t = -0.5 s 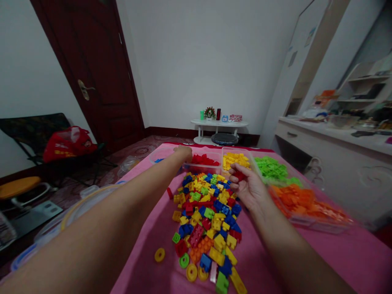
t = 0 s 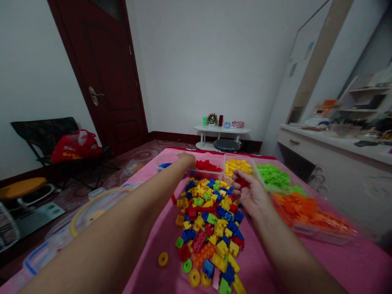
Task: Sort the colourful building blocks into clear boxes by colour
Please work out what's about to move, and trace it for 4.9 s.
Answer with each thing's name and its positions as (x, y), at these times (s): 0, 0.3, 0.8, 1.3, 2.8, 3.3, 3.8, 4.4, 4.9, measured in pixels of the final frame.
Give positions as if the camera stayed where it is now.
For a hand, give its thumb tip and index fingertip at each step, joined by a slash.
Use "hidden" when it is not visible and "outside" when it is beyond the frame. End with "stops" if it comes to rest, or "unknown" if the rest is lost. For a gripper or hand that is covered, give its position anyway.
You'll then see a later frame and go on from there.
handful of red blocks: (242, 182) (244, 182) (237, 186) (210, 207) (231, 183) (220, 199) (207, 161) hidden hidden
left hand: (195, 173)/(191, 163) (196, 170)/(192, 162) (188, 190)/(188, 187) (176, 201)/(176, 200) (213, 195)/(210, 197) (215, 184)/(225, 190) (211, 139)/(213, 148) (211, 150)/(213, 152) (197, 181)/(196, 179)
right hand: (237, 171)/(237, 172) (237, 171)/(237, 172) (230, 174)/(229, 176) (208, 211)/(206, 209) (234, 170)/(229, 173) (233, 166)/(219, 174) (279, 153)/(258, 160) outside/(131, 274) (209, 193)/(205, 189)

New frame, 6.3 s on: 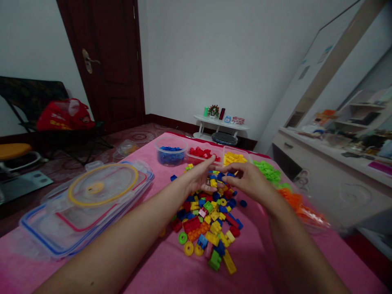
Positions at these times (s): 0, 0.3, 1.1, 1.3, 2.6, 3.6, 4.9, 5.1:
handful of blue blocks: (210, 180) (208, 181) (212, 172) (208, 176) (196, 166) (198, 173) hidden hidden
left hand: (216, 157)/(226, 170) (218, 161)/(227, 172) (214, 168)/(221, 166) (216, 172)/(216, 178) (211, 156)/(209, 163) (208, 156)/(212, 166) (178, 165)/(177, 164) (174, 186)/(178, 177)
right hand: (225, 178)/(222, 172) (223, 164)/(224, 154) (230, 176)/(225, 174) (236, 174)/(232, 173) (219, 178)/(217, 175) (215, 195)/(214, 192) (230, 160)/(227, 160) (229, 162)/(225, 163)

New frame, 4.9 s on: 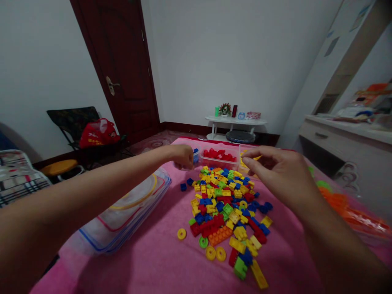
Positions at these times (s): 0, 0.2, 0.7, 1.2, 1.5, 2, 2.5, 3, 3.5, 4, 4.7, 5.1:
handful of blue blocks: (187, 185) (190, 182) (213, 166) (220, 169) (220, 175) (222, 177) (226, 179) (218, 171) (191, 149) hidden hidden hidden
handful of red blocks: hidden hidden hidden hidden hidden hidden hidden hidden hidden hidden (251, 174) (246, 159)
left hand: (193, 168)/(191, 167) (190, 189)/(194, 180) (216, 171)/(214, 171) (224, 162)/(226, 165) (229, 168)/(228, 171) (230, 169)/(232, 170) (234, 167)/(238, 172) (222, 158)/(227, 161) (201, 137)/(202, 138) (223, 202)/(235, 200) (227, 207)/(234, 208) (235, 169)/(240, 172)
right hand: (245, 159)/(242, 159) (244, 162)/(239, 163) (253, 185)/(249, 184) (253, 201)/(251, 193) (262, 213)/(262, 203) (263, 212)/(258, 204) (260, 199)/(258, 194) (246, 162)/(247, 165) (252, 179)/(251, 178) (258, 210)/(253, 204) (246, 177)/(245, 176) (246, 159)/(247, 157)

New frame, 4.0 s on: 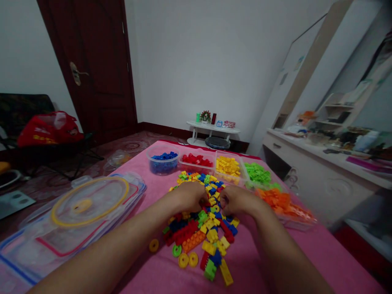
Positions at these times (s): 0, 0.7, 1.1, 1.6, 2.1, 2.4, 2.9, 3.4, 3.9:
handful of red blocks: hidden (224, 179) (219, 165) (188, 172) (190, 174) (190, 176) stops
left hand: (198, 206)/(210, 204) (201, 212)/(208, 212) (210, 175)/(215, 178) (193, 161)/(197, 164) (195, 162)/(200, 166) (195, 163)/(199, 167) (196, 164)/(199, 167) (196, 164)/(199, 168) (197, 164)/(202, 169)
right hand: (228, 211)/(224, 207) (219, 182)/(219, 180) (220, 166)/(220, 164) (198, 207)/(197, 202) (231, 215)/(225, 212) (229, 222)/(221, 213) (201, 200)/(201, 202) (204, 202)/(204, 202) (210, 205)/(208, 206)

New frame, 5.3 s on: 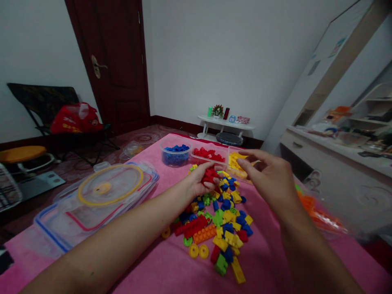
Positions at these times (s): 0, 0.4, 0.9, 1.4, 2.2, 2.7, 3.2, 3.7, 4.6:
handful of red blocks: (210, 176) (203, 143) hidden hidden hidden hidden hidden hidden hidden
bunch of long red bricks: (195, 227) (195, 227) (193, 225) (212, 173) (201, 160) (206, 168) (219, 176) (214, 154) hidden
square red brick: (179, 230) (179, 230) (179, 230) (179, 230) (178, 232) (211, 191) hidden hidden hidden
left hand: (216, 162)/(219, 166) (206, 131)/(208, 138) (220, 153)/(222, 158) (218, 154)/(224, 171) (207, 150)/(211, 157) (213, 153)/(218, 163) (221, 163)/(228, 170) (219, 139)/(218, 146) unknown
right hand: (239, 159)/(238, 152) (245, 156)/(241, 153) (198, 231)/(193, 221) (219, 173)/(220, 169) (178, 232)/(176, 230) (208, 194)/(205, 191) (233, 162)/(233, 157) (258, 151)/(254, 155) (255, 153)/(250, 156)

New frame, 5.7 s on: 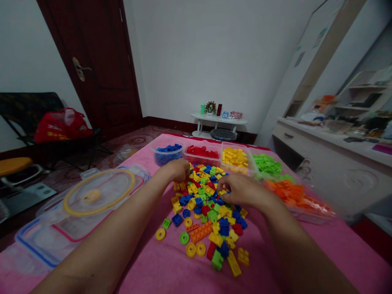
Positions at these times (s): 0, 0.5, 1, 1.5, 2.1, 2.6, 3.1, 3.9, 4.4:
handful of blue blocks: hidden hidden (231, 181) (223, 169) (224, 187) (227, 175) (209, 171) (207, 170) (204, 168)
left hand: (180, 180)/(187, 181) (187, 178)/(190, 178) (198, 180)/(201, 174) (221, 178)/(223, 177) (196, 208)/(203, 199) (202, 198)/(213, 190) (212, 158)/(218, 165) (209, 156)/(217, 162) (209, 157)/(214, 160)
right hand: (228, 194)/(221, 190) (230, 187)/(229, 192) (232, 187)/(228, 181) (223, 175)/(219, 168) (224, 193)/(222, 190) (224, 178)/(222, 176) (223, 164)/(223, 160) (230, 184)/(227, 180) (243, 168)/(240, 160)

